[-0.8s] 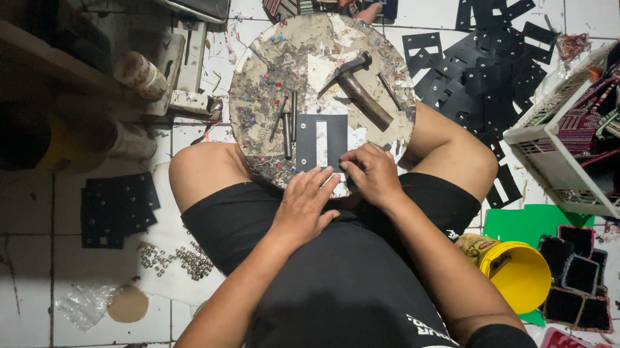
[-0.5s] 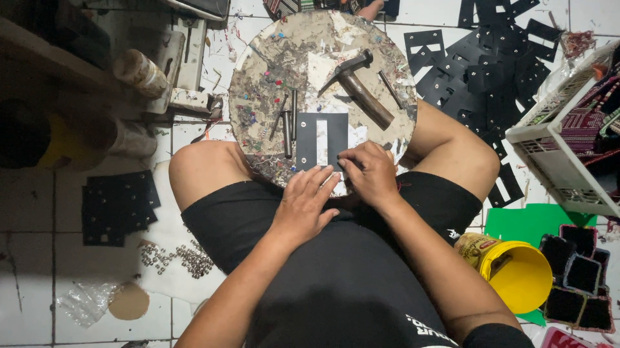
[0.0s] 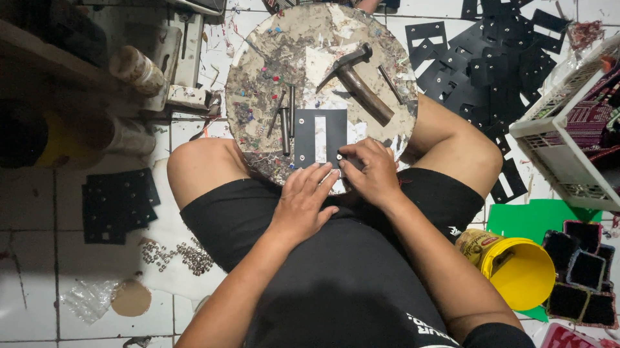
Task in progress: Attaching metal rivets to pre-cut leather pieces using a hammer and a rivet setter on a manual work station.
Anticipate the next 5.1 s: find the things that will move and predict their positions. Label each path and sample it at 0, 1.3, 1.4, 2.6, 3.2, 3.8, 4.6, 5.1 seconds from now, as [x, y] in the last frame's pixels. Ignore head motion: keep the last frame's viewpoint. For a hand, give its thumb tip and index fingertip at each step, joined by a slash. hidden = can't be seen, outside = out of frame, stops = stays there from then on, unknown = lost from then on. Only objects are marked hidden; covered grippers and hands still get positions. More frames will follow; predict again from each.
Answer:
hammer with wooden handle: [356, 83] [356, 83] [356, 83] [356, 83] [356, 83] [356, 83] [406, 150] [380, 164]
thick metal rivet setter: [285, 131] [279, 123] [279, 126] [333, 148] [335, 154] [336, 156] [347, 154] [346, 155]
left hand: [334, 210]/[337, 173] [279, 142]/[275, 130] [285, 145]/[280, 130] [340, 155]/[340, 145] [344, 160]/[344, 152] [341, 161]/[343, 154] stops
right hand: [341, 164]/[341, 151] [342, 167]/[343, 151] [342, 167]/[343, 152] [413, 177]/[416, 170] [411, 175]/[414, 168] [390, 131]/[401, 115] [402, 174]/[410, 168] [380, 188]/[394, 185]

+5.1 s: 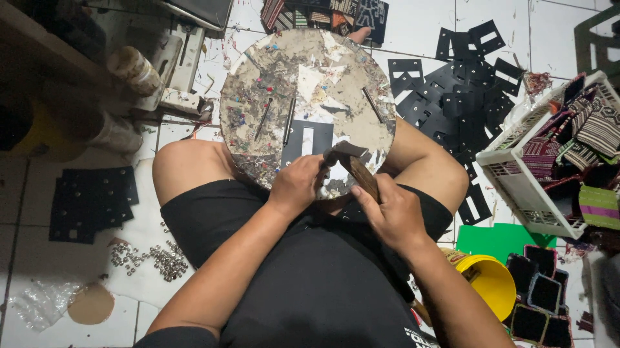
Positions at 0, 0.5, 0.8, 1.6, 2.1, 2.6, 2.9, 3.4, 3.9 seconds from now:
hammer with wooden handle: [357, 169] [359, 172] [390, 169] [375, 172] [386, 154] [378, 166] [375, 168] stops
thick metal rivet setter: [326, 161] [327, 162] [330, 161] [330, 162] [311, 150] [293, 157] [294, 156] [294, 171] [296, 166]
left hand: [320, 170]/[325, 162] [319, 172]/[324, 164] [318, 172]/[325, 163] [315, 170]/[325, 163] [318, 161]/[312, 158] [301, 161]/[301, 158] [301, 161]/[303, 156] [304, 172]/[304, 166] [306, 169]/[305, 159]
right hand: [356, 191]/[369, 189] [358, 191]/[370, 191] [382, 180]/[382, 154] [372, 192]/[379, 185] [381, 173]/[379, 187] [379, 172]/[370, 190] [371, 176]/[367, 193] [360, 182]/[369, 198] [362, 178]/[373, 196]

